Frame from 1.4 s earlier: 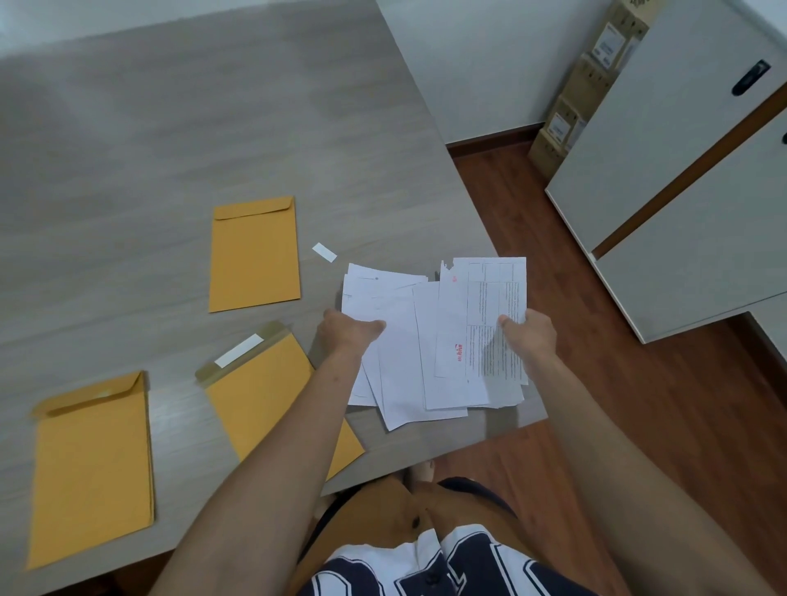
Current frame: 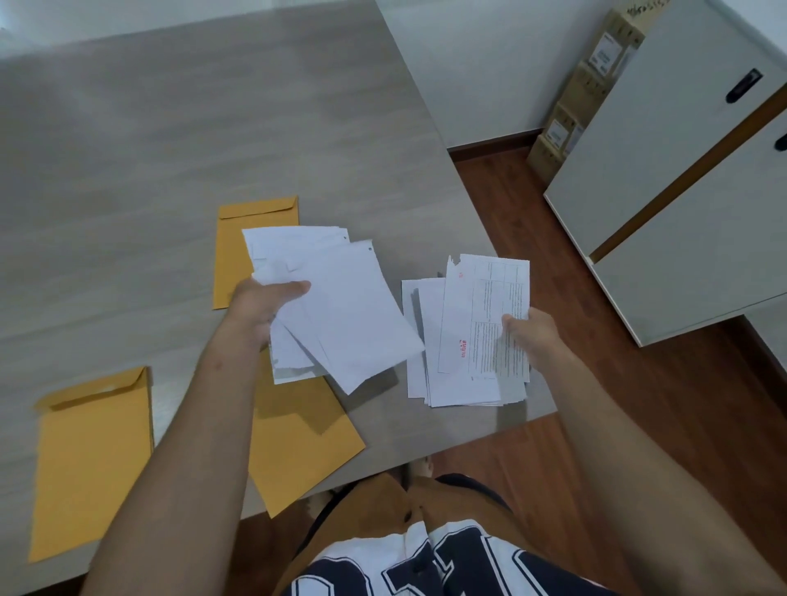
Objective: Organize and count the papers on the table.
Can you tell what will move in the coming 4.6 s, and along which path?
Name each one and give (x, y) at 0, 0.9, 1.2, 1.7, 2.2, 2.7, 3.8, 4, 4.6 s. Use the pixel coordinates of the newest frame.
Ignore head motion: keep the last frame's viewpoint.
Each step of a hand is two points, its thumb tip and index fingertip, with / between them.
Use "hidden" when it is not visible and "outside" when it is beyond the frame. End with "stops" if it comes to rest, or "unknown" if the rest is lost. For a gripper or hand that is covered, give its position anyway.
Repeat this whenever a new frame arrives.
bunch of white papers with red writing: (338, 310) (420, 328) (427, 323) (478, 326) (477, 323) (473, 327) (447, 314) (391, 284) (267, 301)
left hand: (312, 287)/(301, 277) (386, 308)/(380, 296) (389, 309)/(379, 297) (442, 314)/(432, 302) (451, 298)/(443, 295) (445, 321)/(440, 309) (442, 305)/(437, 288) (384, 285)/(375, 270) (264, 309)/(252, 293)
right hand: (505, 316)/(504, 318) (518, 315)/(516, 317) (540, 310)/(537, 308) (543, 317)/(538, 315) (506, 312)/(517, 306) (500, 326)/(500, 319) (464, 313)/(481, 289) (458, 309)/(465, 303) (303, 324)/(307, 301)

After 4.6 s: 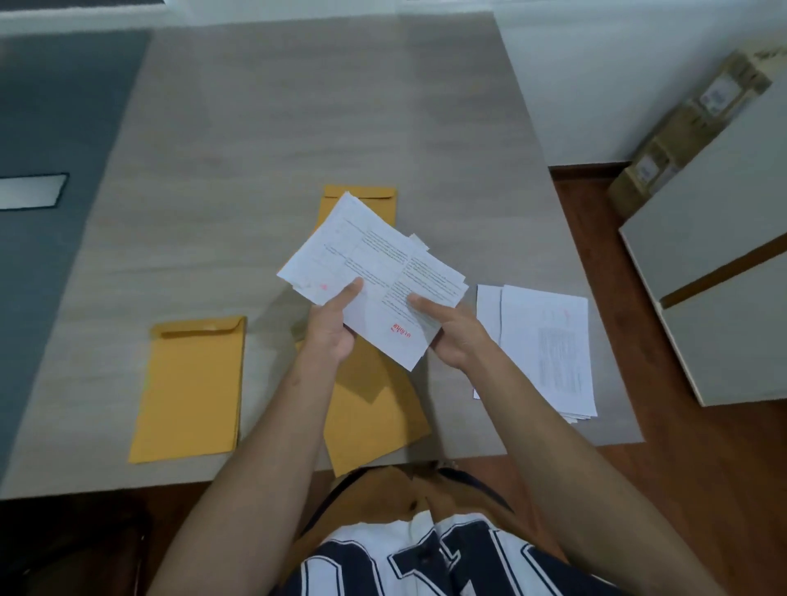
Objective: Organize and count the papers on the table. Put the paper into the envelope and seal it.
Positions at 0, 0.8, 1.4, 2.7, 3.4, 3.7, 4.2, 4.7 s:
bunch of white papers with red writing: (374, 276) (354, 352) (371, 318) (402, 312) (401, 322) (400, 328) (398, 341) (399, 346)
yellow envelope: (369, 406) (369, 406) (369, 406) (322, 392) (315, 382) (321, 381) (326, 378) (329, 381)
left hand: (372, 283)/(357, 267) (320, 380)/(309, 355) (311, 351)/(284, 325) (332, 387)/(349, 327) (369, 403)/(344, 310) (380, 404)/(360, 310) (383, 403)/(373, 308) (381, 411)/(368, 314)
right hand: (406, 303)/(408, 284) (377, 361)/(388, 340) (391, 328)/(399, 315) (423, 316)/(413, 297) (415, 315)/(411, 304) (401, 327)/(398, 317) (396, 336)/(391, 333) (407, 340)/(397, 340)

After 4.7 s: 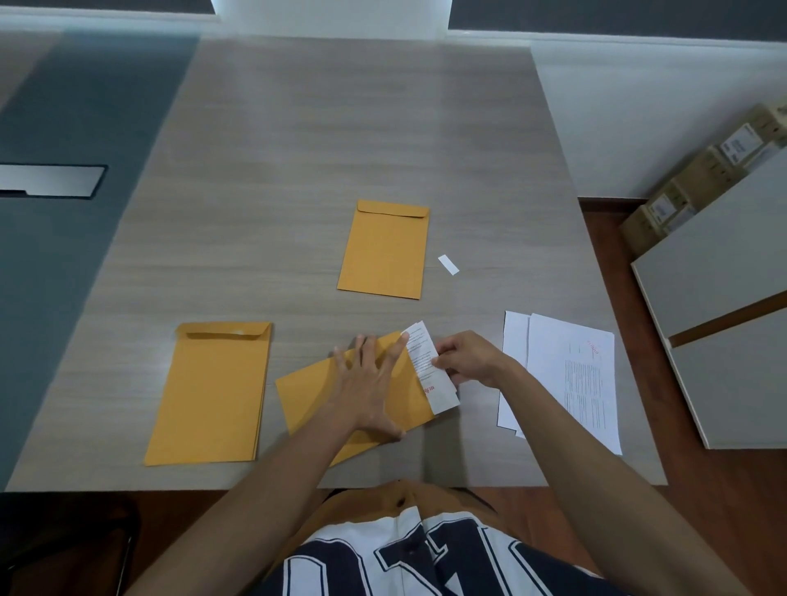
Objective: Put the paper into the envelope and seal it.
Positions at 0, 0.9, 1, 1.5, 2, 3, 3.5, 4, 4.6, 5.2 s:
yellow envelope: (354, 396) (366, 385) (366, 387) (359, 394) (359, 394) (366, 388) (394, 391) (400, 397) stops
white adhesive backing strip: hidden hidden hidden (432, 380) (432, 381) (434, 344) (465, 278) (468, 285) stops
left hand: (407, 432)/(401, 333) (420, 425)/(421, 327) (417, 425)/(414, 329) (407, 405)/(404, 344) (407, 403)/(404, 343) (415, 379)/(392, 327) (404, 372)/(371, 327) (387, 371)/(358, 322) (385, 380)/(383, 348) (374, 369)/(383, 343)
right hand: (438, 362)/(428, 361) (424, 372)/(413, 372) (424, 369)/(414, 366) (434, 369)/(431, 359) (425, 361)/(423, 355) (443, 329)/(449, 335) (463, 277)/(479, 273) (419, 362)/(429, 314) (421, 369)/(417, 346) (443, 375)/(423, 344)

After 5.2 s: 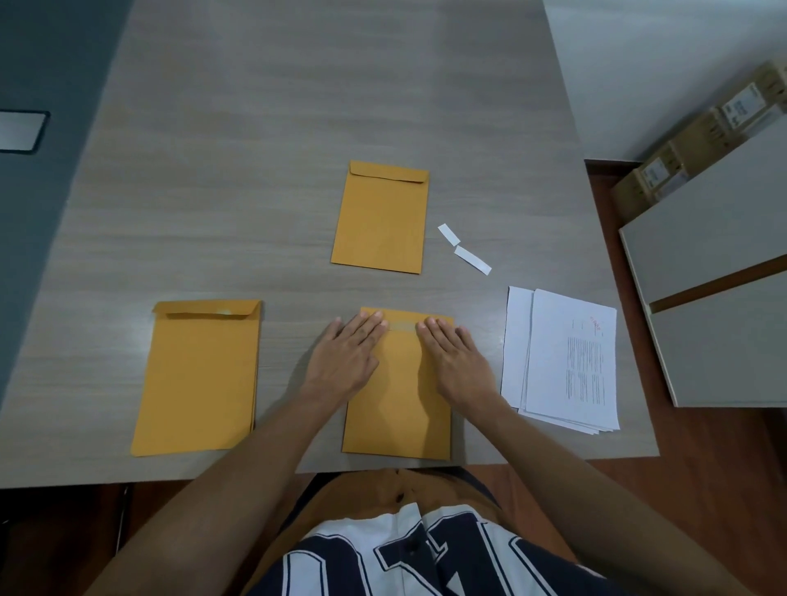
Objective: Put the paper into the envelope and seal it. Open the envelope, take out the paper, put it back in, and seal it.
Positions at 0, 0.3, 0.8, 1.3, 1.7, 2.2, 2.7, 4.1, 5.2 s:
yellow envelope: (398, 383) (400, 383) (401, 383) (402, 383) (407, 385) (387, 333) (385, 228) (380, 210) (380, 210)
yellow envelope: (199, 376) (199, 376) (199, 376) (199, 376) (199, 376) (199, 376) (199, 376) (218, 370) (266, 336)
left hand: (374, 350)/(382, 321) (380, 351)/(382, 320) (400, 356)/(402, 320) (373, 353)/(366, 325) (388, 337)/(363, 323) (363, 284)/(357, 280) (339, 248)/(332, 229) (157, 372)/(136, 373) (214, 311)/(208, 321)
right hand: (445, 355)/(424, 322) (458, 362)/(442, 327) (459, 365)/(443, 328) (443, 361)/(442, 323) (436, 376)/(455, 336) (427, 344)/(430, 337) (419, 238)/(423, 234) (241, 359)/(256, 363) (297, 314)/(305, 318)

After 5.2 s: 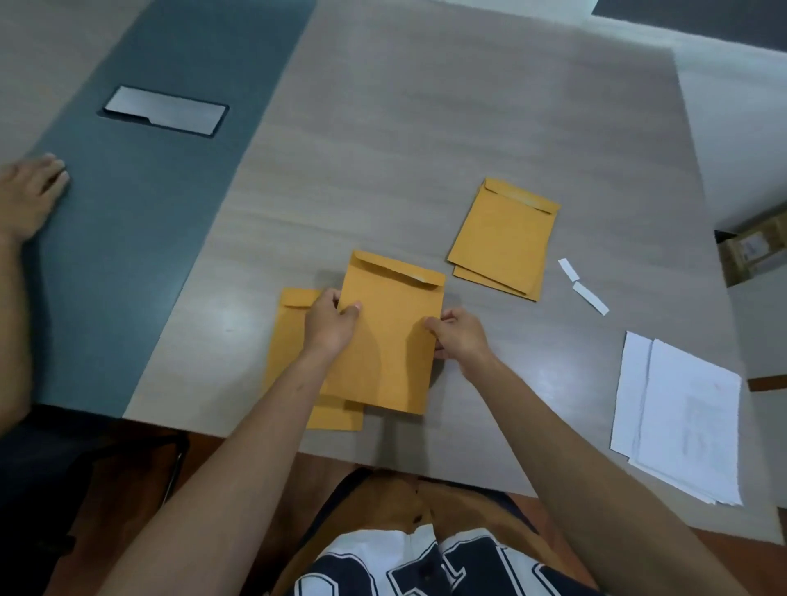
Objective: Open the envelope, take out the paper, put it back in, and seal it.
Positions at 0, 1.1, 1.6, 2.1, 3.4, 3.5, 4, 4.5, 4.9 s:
yellow envelope: (385, 332) (479, 395) (494, 398) stops
bunch of white printed papers with red marks: (689, 420) (689, 420) (689, 420) (673, 415) (677, 417) (675, 416) (682, 373) (553, 297) (507, 297)
left hand: (356, 299)/(349, 307) (474, 363)/(467, 342) (554, 362)/(558, 342) (675, 418)/(647, 383) (681, 406)/(673, 398) (679, 405)/(670, 392) (678, 371)/(668, 354) (550, 311)/(533, 296) (485, 314)/(471, 297)
right hand: (426, 316)/(435, 321) (567, 362)/(564, 361) (590, 361)/(603, 360) (708, 428)/(750, 441) (705, 433)/(747, 440) (704, 433)/(744, 440) (732, 394)/(757, 394) (615, 342)/(617, 341) (549, 335)/(552, 316)

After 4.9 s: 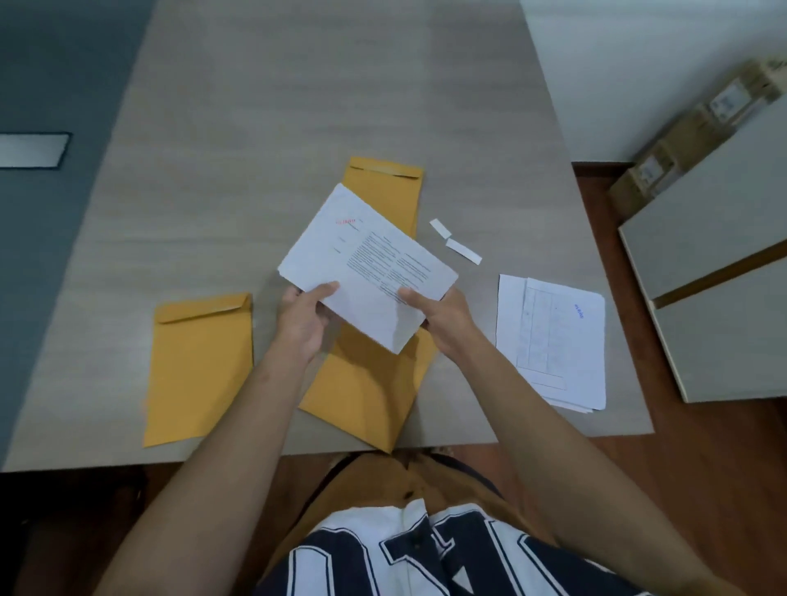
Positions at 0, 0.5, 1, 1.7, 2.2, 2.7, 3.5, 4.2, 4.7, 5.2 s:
yellow envelope: (366, 383) (366, 383) (382, 375) (360, 373) (353, 368) (351, 367) (343, 355) stops
bunch of white printed papers with red marks: (368, 267) (384, 323) (436, 283) (461, 283) (453, 300) (456, 303) (446, 318) (437, 331) (437, 338) (434, 341)
left hand: (340, 288)/(329, 274) (339, 343)/(342, 317) (359, 324)/(342, 307) (368, 361)/(379, 298) (366, 362)/(383, 301) (367, 361)/(387, 300) (394, 395)/(383, 296) (402, 397)/(394, 300) (404, 398)/(400, 304) (407, 396)/(403, 301)
right hand: (398, 294)/(407, 276) (415, 327)/(425, 314) (458, 305)/(466, 296) (488, 292)/(498, 281) (477, 306)/(472, 294) (482, 308)/(472, 293) (463, 307)/(466, 293) (443, 324)/(439, 316) (441, 328)/(440, 320) (438, 333)/(437, 322)

